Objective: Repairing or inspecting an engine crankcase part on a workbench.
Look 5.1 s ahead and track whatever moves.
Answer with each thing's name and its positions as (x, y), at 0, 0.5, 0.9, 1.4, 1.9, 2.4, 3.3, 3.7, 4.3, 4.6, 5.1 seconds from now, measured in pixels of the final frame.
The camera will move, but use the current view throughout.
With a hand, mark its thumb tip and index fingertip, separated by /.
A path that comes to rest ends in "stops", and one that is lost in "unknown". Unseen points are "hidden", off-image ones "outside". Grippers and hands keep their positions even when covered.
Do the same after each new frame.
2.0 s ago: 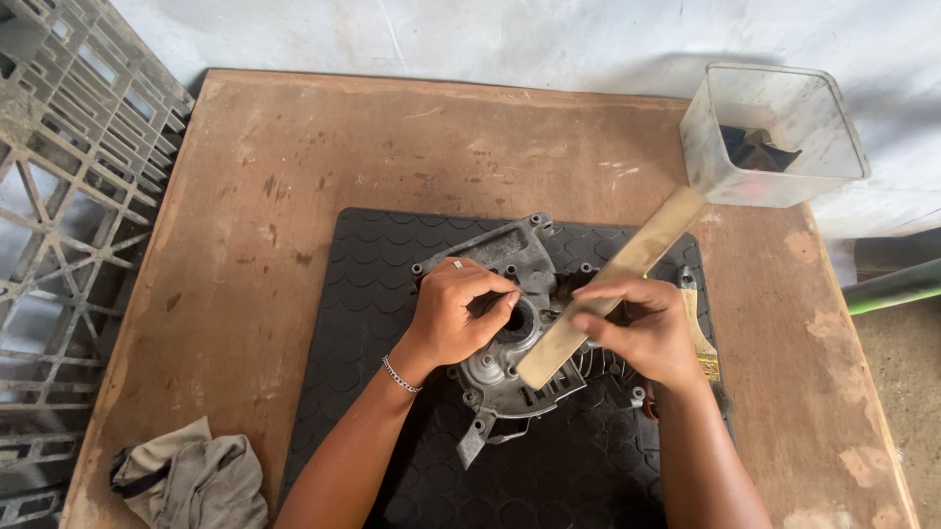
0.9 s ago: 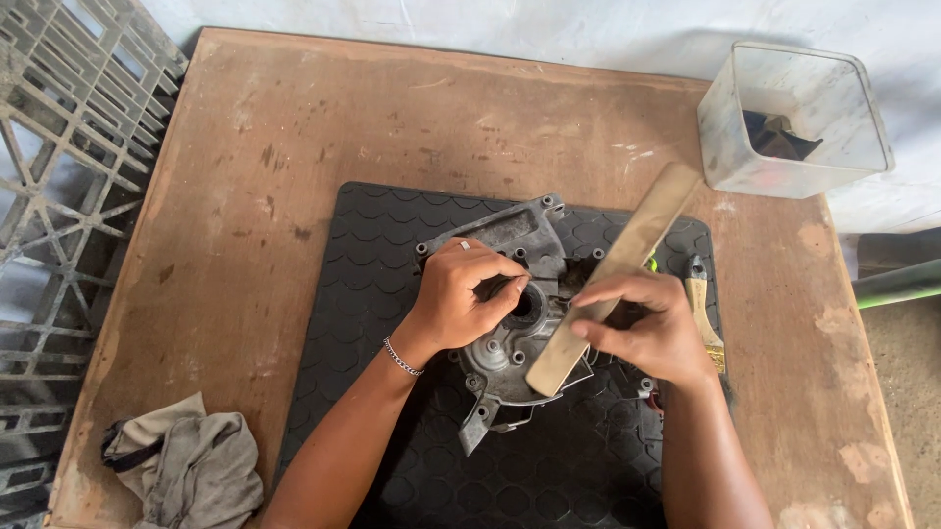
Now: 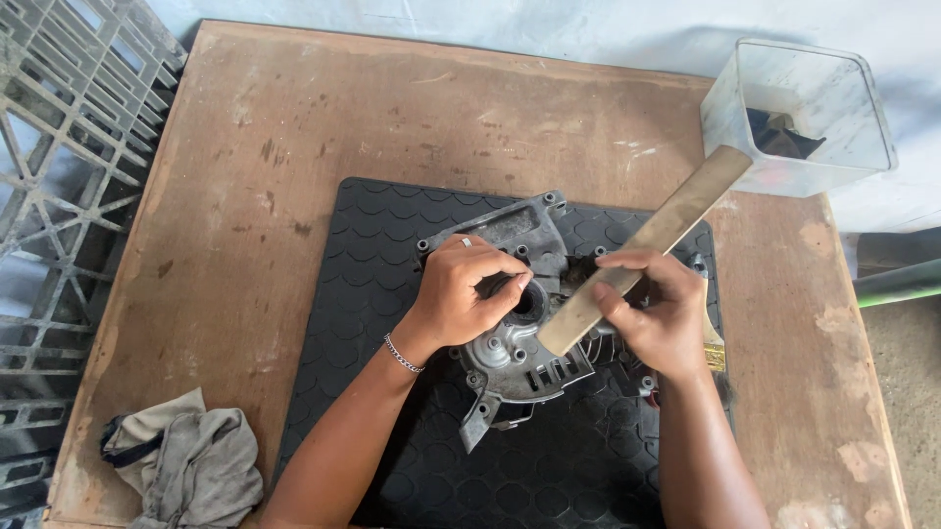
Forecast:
flat wooden stick: (643, 251) (631, 263) (639, 262) (650, 257) (641, 265) (629, 273) (633, 260) (653, 251) (633, 259) (629, 259) (618, 266)
left hand: (525, 280)/(525, 278) (525, 279)/(527, 275) (514, 265)/(528, 264) (519, 270)/(528, 273) (521, 274)/(527, 276) (519, 273)/(523, 277) (518, 270)/(521, 274) (516, 267)/(521, 273) (500, 261)/(516, 271) (498, 265)/(517, 270) (491, 273)/(519, 264)
right hand: (589, 294)/(597, 268) (570, 314)/(583, 279) (573, 304)/(587, 274) (589, 285)/(599, 265) (585, 292)/(591, 282) (584, 304)/(588, 293) (581, 289)/(586, 276) (590, 273)/(603, 253) (576, 288)/(583, 258) (574, 286)/(580, 258) (563, 293)/(571, 263)

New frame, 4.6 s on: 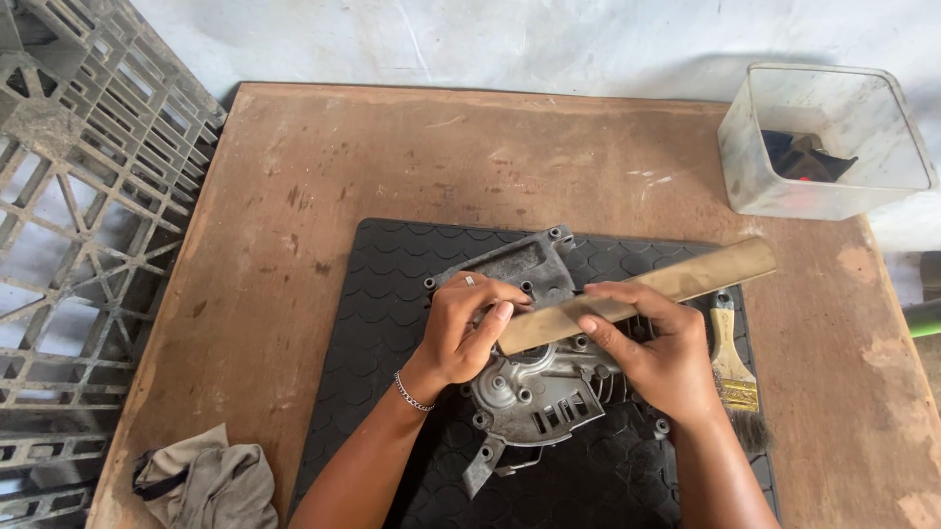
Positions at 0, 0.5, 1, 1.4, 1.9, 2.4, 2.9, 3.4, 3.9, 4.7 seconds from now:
flat wooden stick: (637, 295) (625, 303) (616, 314) (610, 322) (617, 308) (622, 303) stops
left hand: (503, 305)/(524, 309) (496, 313)/(526, 303) (494, 327)/(532, 296) (496, 332)/(529, 300) (502, 331)/(532, 300) (494, 330)/(534, 295) (493, 338)/(531, 297) (497, 335)/(531, 297) (501, 337)/(533, 300) (506, 333)/(534, 297)
right hand: (583, 323)/(587, 295) (572, 330)/(578, 301) (569, 345)/(571, 317) (572, 356)/(569, 322) (574, 348)/(575, 311) (572, 332)/(572, 302) (573, 326)/(575, 286) (574, 324)/(578, 282) (572, 326)/(575, 294) (574, 320)/(578, 290)

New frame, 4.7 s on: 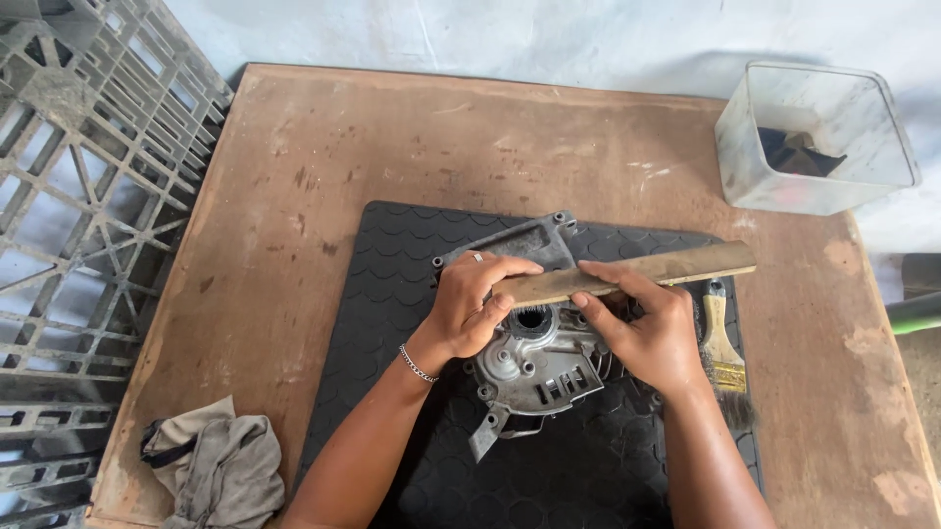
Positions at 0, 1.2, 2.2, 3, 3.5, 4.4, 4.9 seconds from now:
flat wooden stick: (622, 275) (621, 276) (625, 288) (617, 266) (620, 274) (612, 285) (627, 256)
left hand: (509, 305)/(537, 273) (505, 305)/(536, 277) (503, 303)/(535, 281) (507, 303)/(537, 283) (507, 301)/(536, 283) (509, 296)/(538, 281) (533, 306)/(547, 293)
right hand: (576, 296)/(581, 266) (571, 306)/(578, 276) (585, 314)/(587, 293) (594, 299)/(588, 273) (583, 303)/(591, 277) (583, 318)/(585, 291) (593, 291)/(596, 265)

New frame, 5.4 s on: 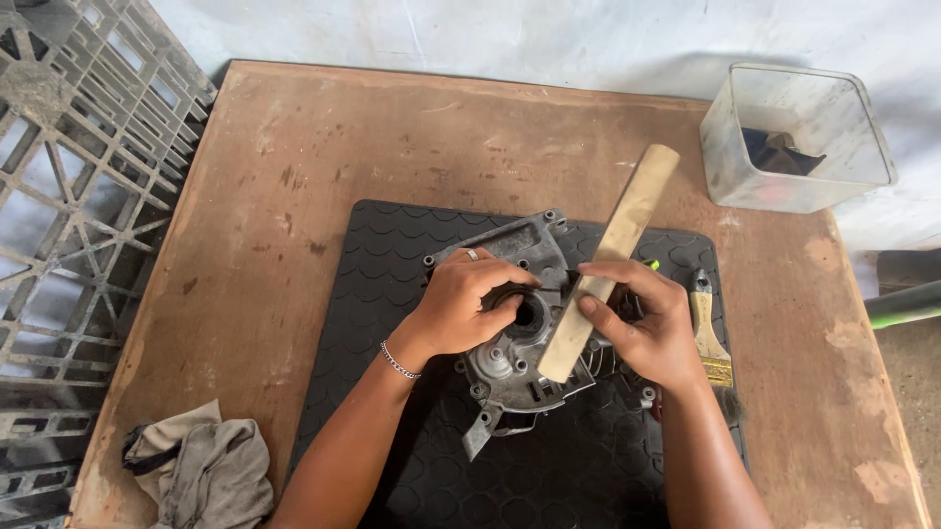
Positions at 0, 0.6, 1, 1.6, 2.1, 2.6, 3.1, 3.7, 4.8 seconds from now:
flat wooden stick: (609, 263) (623, 293) (626, 277) (619, 277) stops
right hand: (583, 297)/(580, 267) (580, 323)/(593, 292) (577, 306)/(591, 278) (575, 305)/(589, 276) stops

